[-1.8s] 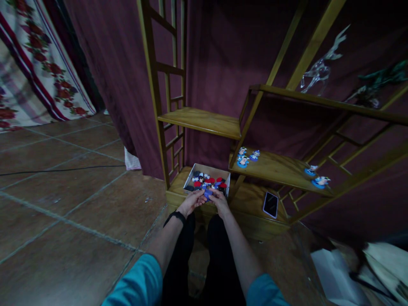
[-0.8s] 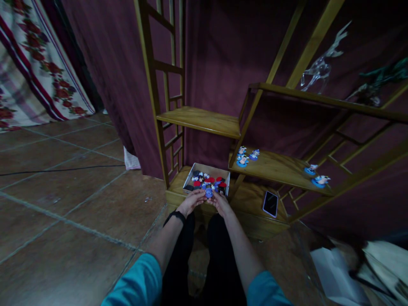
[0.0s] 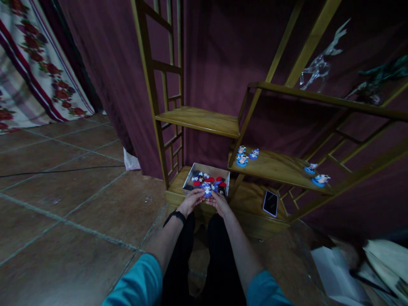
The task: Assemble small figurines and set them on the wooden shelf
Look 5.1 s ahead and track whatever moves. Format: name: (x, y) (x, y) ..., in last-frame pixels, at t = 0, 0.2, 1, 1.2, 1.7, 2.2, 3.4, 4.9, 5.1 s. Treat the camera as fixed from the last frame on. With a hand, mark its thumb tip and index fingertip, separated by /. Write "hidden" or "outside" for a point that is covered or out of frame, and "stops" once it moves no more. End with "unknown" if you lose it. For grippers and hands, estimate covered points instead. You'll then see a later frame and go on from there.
left hand: (206, 193)/(205, 192) (205, 193)/(205, 192) (206, 194)/(205, 193) (206, 193)/(205, 193) (207, 194)/(206, 193) (209, 199)/(207, 193) (201, 202)/(207, 191) (207, 197)/(205, 194) (207, 198)/(205, 194)
right hand: (211, 191)/(210, 194) (211, 192)/(210, 194) (210, 194)/(211, 194) (210, 194)/(210, 195) (210, 193)/(211, 194) (210, 194)/(211, 193) (209, 199)/(210, 192) (209, 194)/(209, 193) (208, 195)/(209, 194)

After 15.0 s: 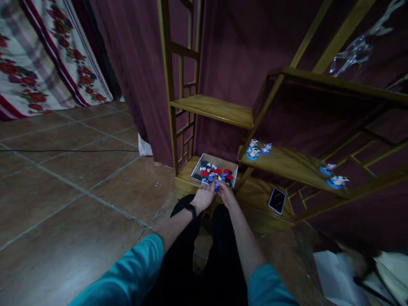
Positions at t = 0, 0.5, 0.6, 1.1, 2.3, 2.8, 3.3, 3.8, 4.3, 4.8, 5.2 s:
left hand: (216, 193)/(215, 183) (213, 191)/(214, 182) (212, 191)/(215, 183) (211, 192)/(214, 183) (213, 189)/(214, 184) (214, 188)/(213, 184) (213, 185)/(213, 184) (213, 183)/(213, 186) (212, 180)/(212, 189) (214, 184)/(212, 190) (215, 187)/(212, 189)

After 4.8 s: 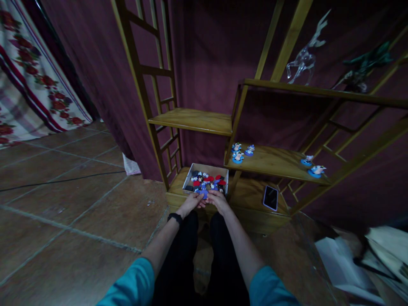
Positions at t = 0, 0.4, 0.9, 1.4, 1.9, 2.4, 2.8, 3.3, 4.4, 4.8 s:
left hand: (206, 194)/(206, 200) (207, 197)/(206, 200) (205, 198)/(205, 194) (207, 197)/(205, 192) (208, 200)/(205, 195) stops

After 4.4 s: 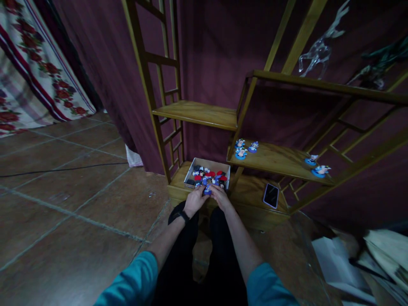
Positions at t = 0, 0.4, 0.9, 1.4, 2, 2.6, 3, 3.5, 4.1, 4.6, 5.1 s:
purple and white duck figurine: (207, 190) (207, 190) (208, 190) (207, 191) (209, 192) (206, 190) (206, 192) (205, 194) (207, 206) (199, 212) (197, 210)
left hand: (208, 196)/(208, 188) (207, 196)/(208, 188) (205, 196)/(208, 188) (204, 194)/(207, 188) (204, 195)/(208, 189) (204, 196)/(206, 189) (206, 196)/(205, 192) (206, 201)/(205, 194) (208, 212)/(208, 206) (200, 219)/(201, 212) (200, 218)/(201, 210)
right hand: (210, 187)/(208, 185) (209, 190)/(207, 185) (208, 193)/(207, 185) (207, 195)/(205, 185) (206, 198)/(204, 186) (207, 193)/(205, 185) (209, 187)/(206, 186) (208, 192)/(205, 190) (210, 203)/(206, 199) (202, 209)/(199, 206) (200, 207)/(198, 205)

